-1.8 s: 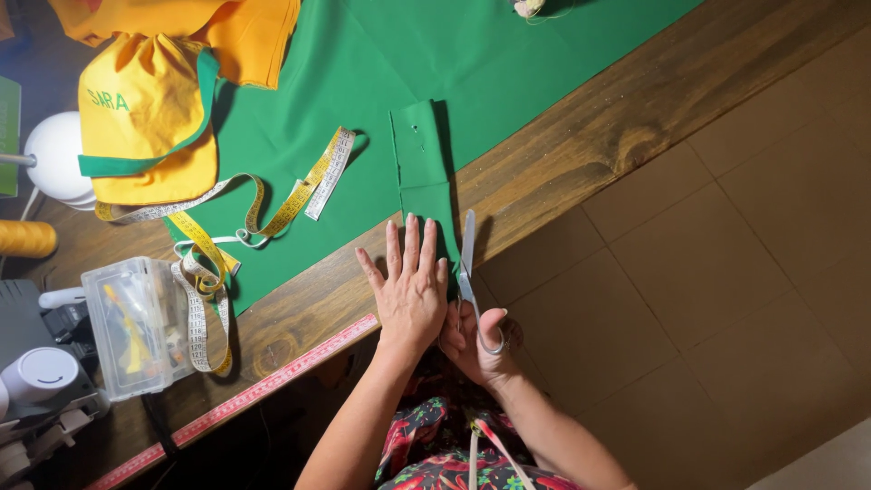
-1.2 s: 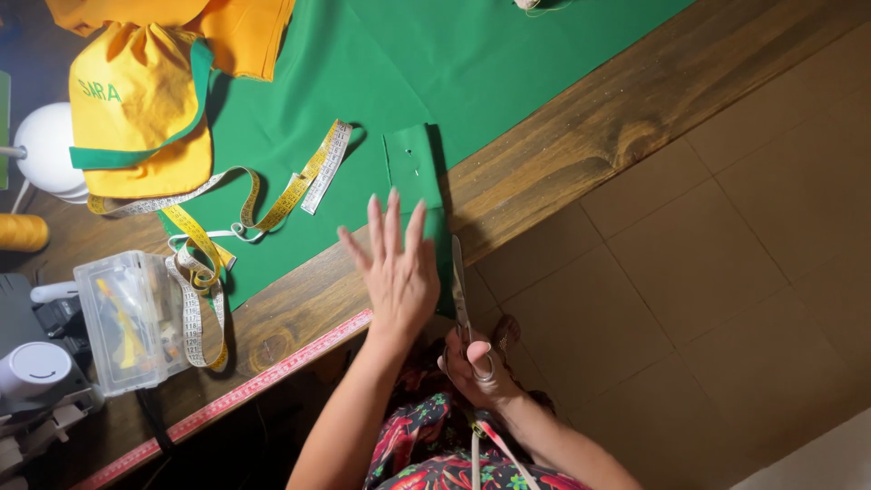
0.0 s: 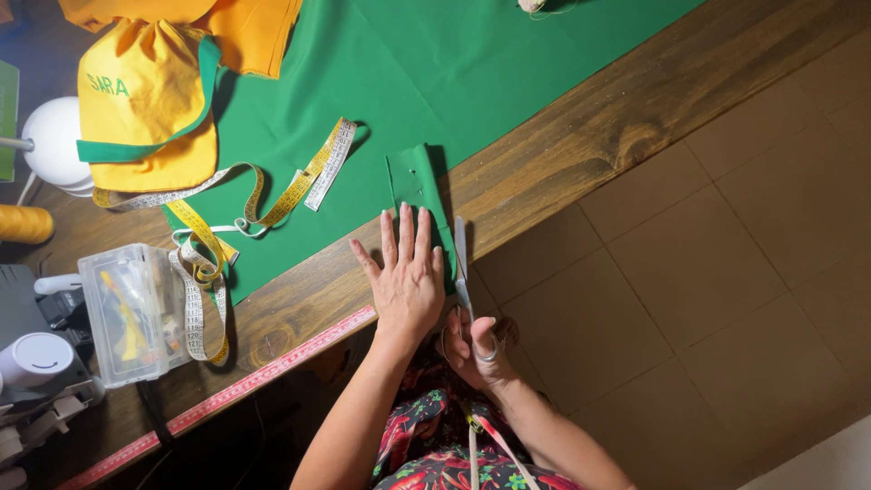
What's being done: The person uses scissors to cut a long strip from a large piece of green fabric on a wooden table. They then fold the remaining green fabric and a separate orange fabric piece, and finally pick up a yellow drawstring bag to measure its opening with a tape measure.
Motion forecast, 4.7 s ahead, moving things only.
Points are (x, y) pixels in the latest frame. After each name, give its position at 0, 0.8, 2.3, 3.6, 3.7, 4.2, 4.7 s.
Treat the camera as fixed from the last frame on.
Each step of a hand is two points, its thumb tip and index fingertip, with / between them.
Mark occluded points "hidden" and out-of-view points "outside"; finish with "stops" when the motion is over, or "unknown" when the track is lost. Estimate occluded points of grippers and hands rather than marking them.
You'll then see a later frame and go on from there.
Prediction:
metal scissors: (463, 290) (465, 282) (471, 284) (473, 265) (474, 257) (476, 247) (477, 246)
long green fabric strip: (425, 201) (438, 221) (448, 227) stops
left hand: (439, 253)/(425, 211) (437, 218)/(430, 179) (460, 247)/(448, 204) (464, 257)/(453, 214) (463, 258)/(451, 214) (466, 262)/(454, 218) (465, 264)/(454, 221)
right hand: (494, 322)/(453, 327) (501, 315)/(450, 318) (499, 317)/(456, 322) (497, 297)/(461, 301) (500, 280)/(461, 288) (494, 271)/(465, 284) (496, 267)/(466, 281)

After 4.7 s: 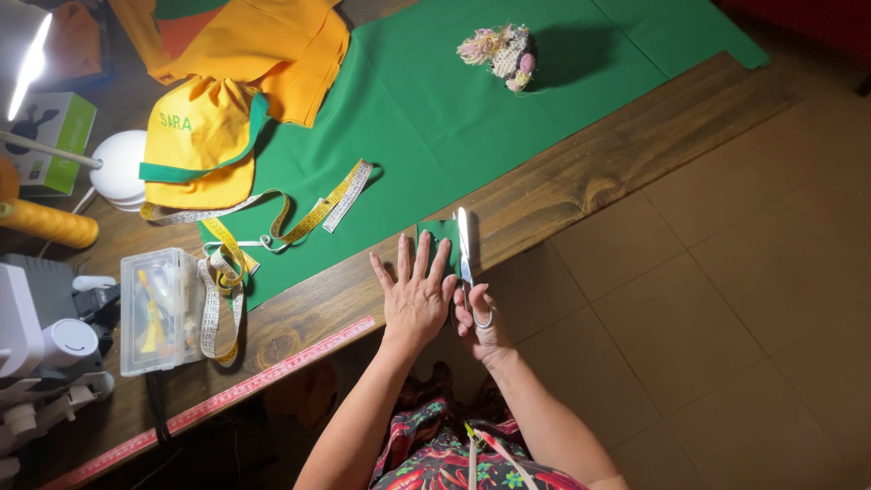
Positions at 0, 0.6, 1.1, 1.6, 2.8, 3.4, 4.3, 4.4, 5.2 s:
metal scissors: (467, 265) (464, 261) (466, 260) (513, 238) (446, 154) (445, 133) stops
long green fabric strip: (441, 248) (439, 246) (439, 246) (439, 250) (391, 212) (425, 187) (395, 49) (400, 57) (332, 96)
left hand: (456, 277)/(448, 242) (456, 277)/(448, 243) (455, 277)/(446, 243) (452, 276)/(445, 243) (364, 165)/(368, 167) (404, 138)/(416, 142) outside outside outside
right hand: (482, 283)/(456, 298) (478, 277)/(457, 295) (479, 274)/(457, 294) (515, 261)/(488, 267) (466, 187)/(465, 154) (403, 125)/(403, 114) (507, 24)/(514, 22) (509, 23)/(515, 24) (350, 133)/(357, 111)

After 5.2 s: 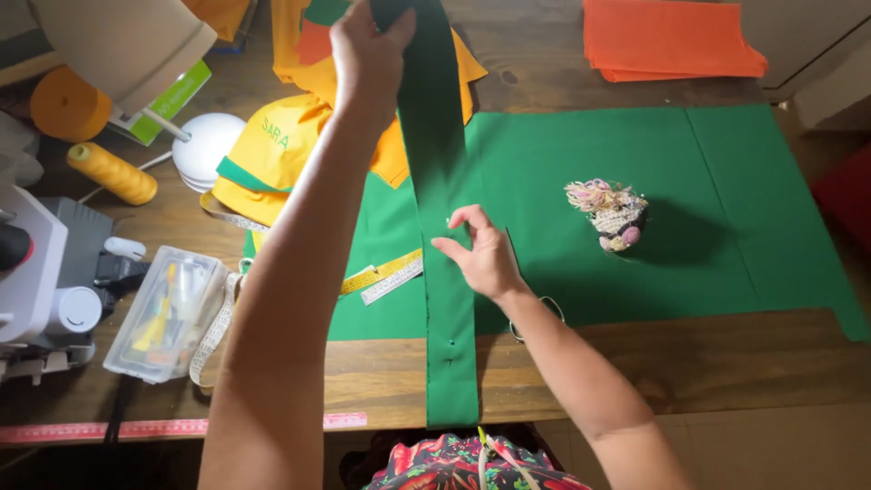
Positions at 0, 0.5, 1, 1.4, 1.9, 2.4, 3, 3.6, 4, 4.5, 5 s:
long green fabric strip: (442, 211) (446, 267) (452, 283) (459, 284) (460, 281) (458, 279) (452, 282) (461, 281) (460, 274) (484, 281) (463, 261)
left hand: (413, 15)/(385, 37) (477, 292)/(460, 280) (468, 282)/(467, 288) (469, 244)/(470, 259) (454, 223)/(460, 250) (464, 328)/(449, 295) (452, 326)/(449, 330) (481, 308)/(476, 298) (476, 311)/(478, 301) (488, 352)/(482, 355) (473, 312)/(478, 314)
right hand: (440, 244)/(458, 229) (444, 218)/(451, 211) (630, 180)/(642, 180) (633, 194)/(642, 199) (572, 227)/(589, 215) (456, 294)/(460, 288) (563, 178)/(570, 175) (590, 223)/(602, 211) (474, 293)/(475, 294) (599, 200)/(593, 205) (607, 210)/(616, 206)

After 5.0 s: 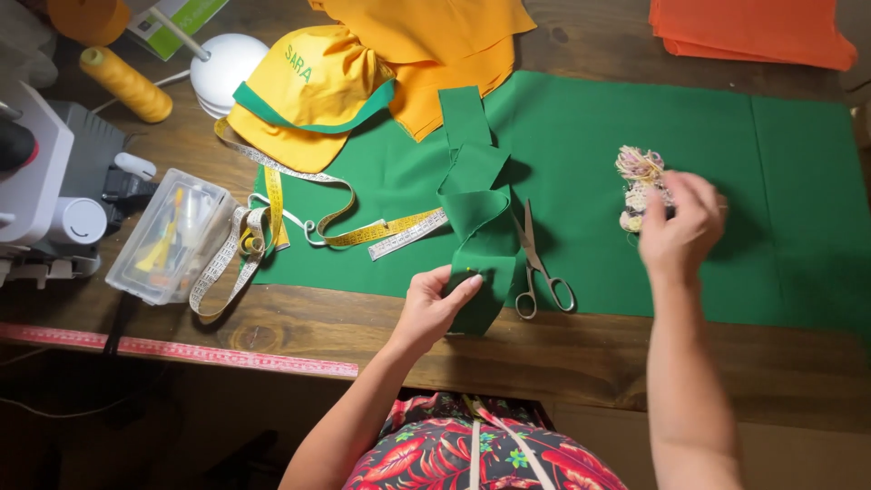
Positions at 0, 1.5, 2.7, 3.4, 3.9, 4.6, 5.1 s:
long green fabric strip: (479, 225) (474, 211) (508, 255) (558, 160) (479, 182) (566, 105) (509, 77)
left hand: (481, 279)/(485, 282) (481, 250)/(481, 267) (454, 377)/(439, 376) (420, 366)/(411, 350) (452, 177)/(455, 139) outside unknown
right hand: (642, 192)/(653, 189) (579, 166)/(573, 171) (551, 195)/(511, 185) outside (521, 97)/(513, 53) outside unknown

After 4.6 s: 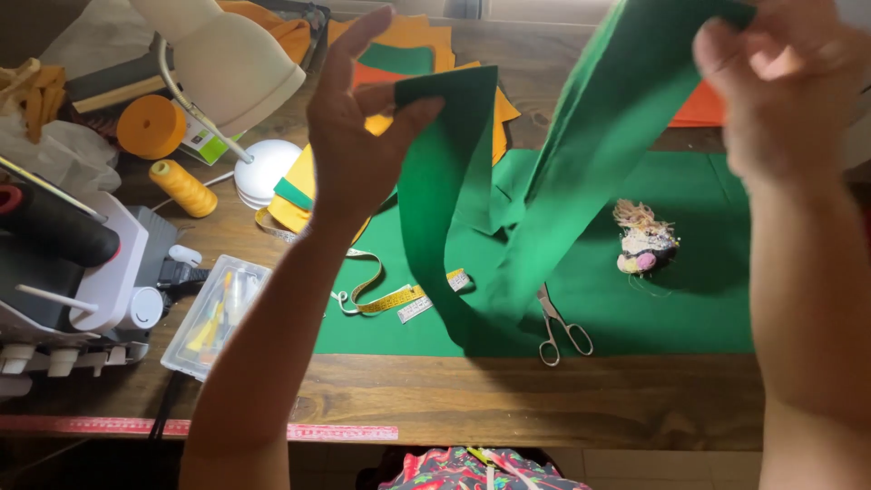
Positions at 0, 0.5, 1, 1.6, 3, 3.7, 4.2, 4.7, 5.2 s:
long green fabric strip: (572, 177) (522, 160) (479, 145) (524, 52) (508, 102) stops
yellow drawstring bag: (297, 197) (297, 197) (297, 197) (351, 170) (512, 176) stops
yellow and white tape measure: (388, 299) (388, 299) (388, 299) (388, 299) (322, 266) (285, 253) (287, 270) (239, 225) (270, 247)

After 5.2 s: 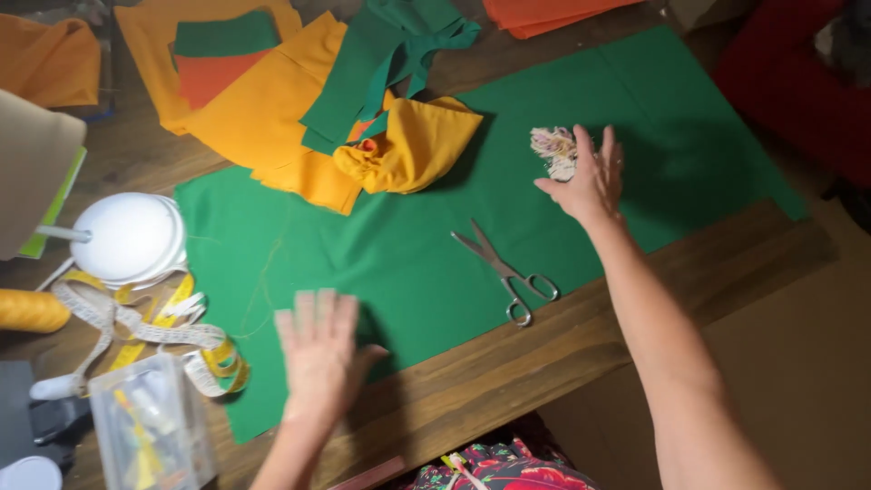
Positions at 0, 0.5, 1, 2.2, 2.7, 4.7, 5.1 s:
metal scissors: (504, 269) (504, 269) (504, 269) (580, 325) (497, 208) (724, 140) (724, 140)
large green fabric piece: (470, 225) (495, 215) (516, 236) (548, 255) (528, 269) (469, 251) (482, 240)
yellow drawstring bag: (411, 144) (411, 144) (431, 173) (405, 108) stops
yarn doll pincushion: (559, 152) (514, 39) (474, 32) stops
left hand: (377, 356)/(349, 301) (467, 321)/(470, 308) (508, 350)/(508, 352) (358, 300)/(303, 277) (326, 330)/(289, 318) unknown
right hand: (535, 184)/(571, 132) (513, 69)/(518, 22) (460, 183)/(424, 173) (589, 346)/(588, 327) (512, 221)/(500, 199) (509, 286)/(539, 225) (459, 357)/(433, 290)

